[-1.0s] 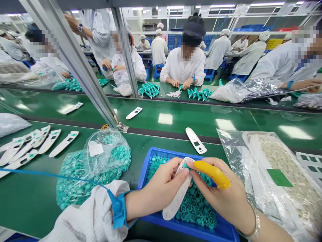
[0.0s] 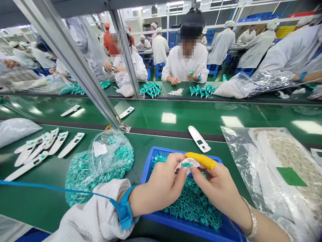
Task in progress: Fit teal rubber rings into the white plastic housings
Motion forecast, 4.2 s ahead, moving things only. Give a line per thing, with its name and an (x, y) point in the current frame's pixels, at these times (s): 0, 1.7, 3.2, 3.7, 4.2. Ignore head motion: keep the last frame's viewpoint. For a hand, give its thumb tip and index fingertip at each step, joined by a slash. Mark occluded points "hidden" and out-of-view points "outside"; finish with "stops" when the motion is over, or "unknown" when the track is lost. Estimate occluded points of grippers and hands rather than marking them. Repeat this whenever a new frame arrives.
white plastic housing: (185, 168) (118, 112) stops
white plastic housing: (199, 138) (202, 126) (171, 214) (163, 165) (164, 174)
left hand: (185, 169)/(187, 161) (198, 125)/(196, 125) (180, 196)/(188, 177) (161, 166)/(170, 151) (175, 170)/(175, 153)
right hand: (192, 167)/(182, 164) (194, 181)/(190, 184) (190, 187)/(184, 186) (184, 191)/(184, 198) (183, 181)/(180, 176)

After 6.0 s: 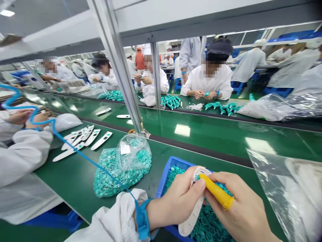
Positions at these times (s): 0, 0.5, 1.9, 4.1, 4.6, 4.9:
white plastic housing: (195, 202) (194, 199) (198, 187) (114, 140) stops
white plastic housing: hidden hidden hidden outside outside (253, 161)
left hand: (204, 179)/(212, 179) (197, 175)/(200, 174) (198, 185)/(200, 177) unknown
right hand: (206, 184)/(205, 178) (203, 178)/(203, 167) (204, 183)/(196, 175) (185, 209)/(185, 210) unknown

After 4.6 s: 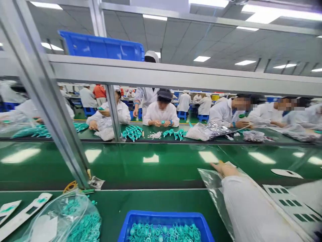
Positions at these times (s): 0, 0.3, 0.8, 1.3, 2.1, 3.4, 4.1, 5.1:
white plastic housing: (230, 185) (195, 190) (135, 199) (131, 227) (135, 231) outside outside outside
teal rubber ring: hidden hidden hidden hidden outside (150, 226) stops

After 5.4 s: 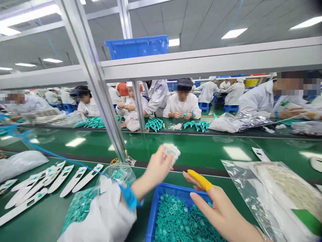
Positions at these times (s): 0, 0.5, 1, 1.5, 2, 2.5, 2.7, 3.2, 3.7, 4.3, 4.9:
white plastic housing: (171, 153) (159, 147) (107, 144) stops
white plastic housing: (261, 155) (261, 155) (209, 151) (173, 149) (166, 173) (158, 196) (155, 195) (162, 194) (168, 187) (173, 185) (176, 185)
white plastic housing: hidden hidden hidden (213, 161) (188, 176) (185, 175) stops
teal rubber ring: hidden hidden hidden hidden hidden hidden hidden (172, 185) (176, 186) (178, 187) (180, 185)
left hand: (173, 155)/(173, 156) (161, 145)/(159, 143) (173, 142)/(172, 140) (175, 146)/(174, 145) (171, 163)/(174, 165) (163, 174)/(173, 184) (163, 177)/(167, 181) (178, 192)/(182, 184) (175, 189)/(178, 181) (175, 190)/(178, 185) (177, 189)/(181, 186)
right hand: (194, 192)/(187, 178) (241, 163)/(240, 159) unknown

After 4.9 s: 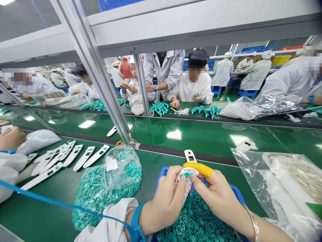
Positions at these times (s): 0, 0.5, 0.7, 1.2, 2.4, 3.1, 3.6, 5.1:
white plastic housing: (186, 182) (169, 133) (163, 136) hidden (106, 130) stops
white plastic housing: (244, 146) (244, 146) (244, 146) (220, 138) (168, 184) (177, 214) (176, 235) (184, 232)
teal rubber ring: hidden hidden hidden hidden hidden (192, 186) hidden (184, 187)
left hand: (183, 179)/(188, 175) (173, 127)/(172, 125) (168, 131)/(166, 130) (168, 127)/(165, 126) (168, 161)/(172, 161) (187, 178)/(189, 181) (183, 196)/(187, 203) (193, 198)/(194, 198)
right hand: (191, 175)/(186, 183) (219, 148)/(218, 140) (234, 146)/(233, 144) (210, 136)/(209, 137) (192, 197)/(193, 198) (195, 195)/(192, 187) (192, 205)/(189, 204) (191, 194)/(186, 190)

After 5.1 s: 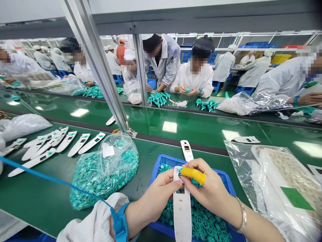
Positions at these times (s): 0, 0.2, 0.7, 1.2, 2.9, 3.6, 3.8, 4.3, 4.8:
white plastic housing: (187, 151) (187, 151) (187, 151) (187, 151) (194, 159) (191, 143) (180, 159) (165, 175) (171, 171)
white plastic housing: (182, 205) (182, 206) (179, 206) (179, 197) (149, 125) stops
white plastic housing: (247, 140) (247, 140) (247, 140) (247, 140) (203, 132) (203, 141) (191, 154) (180, 158) (186, 169)
teal rubber ring: (180, 171) (179, 174) (177, 178) (183, 176) hidden hidden hidden hidden hidden
left hand: (188, 180)/(188, 180) (189, 182)/(189, 181) (188, 181)/(192, 179) (185, 179)/(195, 173) (201, 157)/(194, 144) (194, 142)/(196, 141) (193, 149)/(193, 143) (178, 165)/(174, 153) (182, 171)/(173, 151)
right hand: (186, 176)/(181, 173) (185, 178)/(179, 173) (185, 181)/(179, 178) (186, 178)/(176, 167) (200, 134)/(200, 130) (206, 144)/(196, 140) (198, 147)/(186, 142) (185, 190)/(185, 189) (198, 178)/(199, 173)

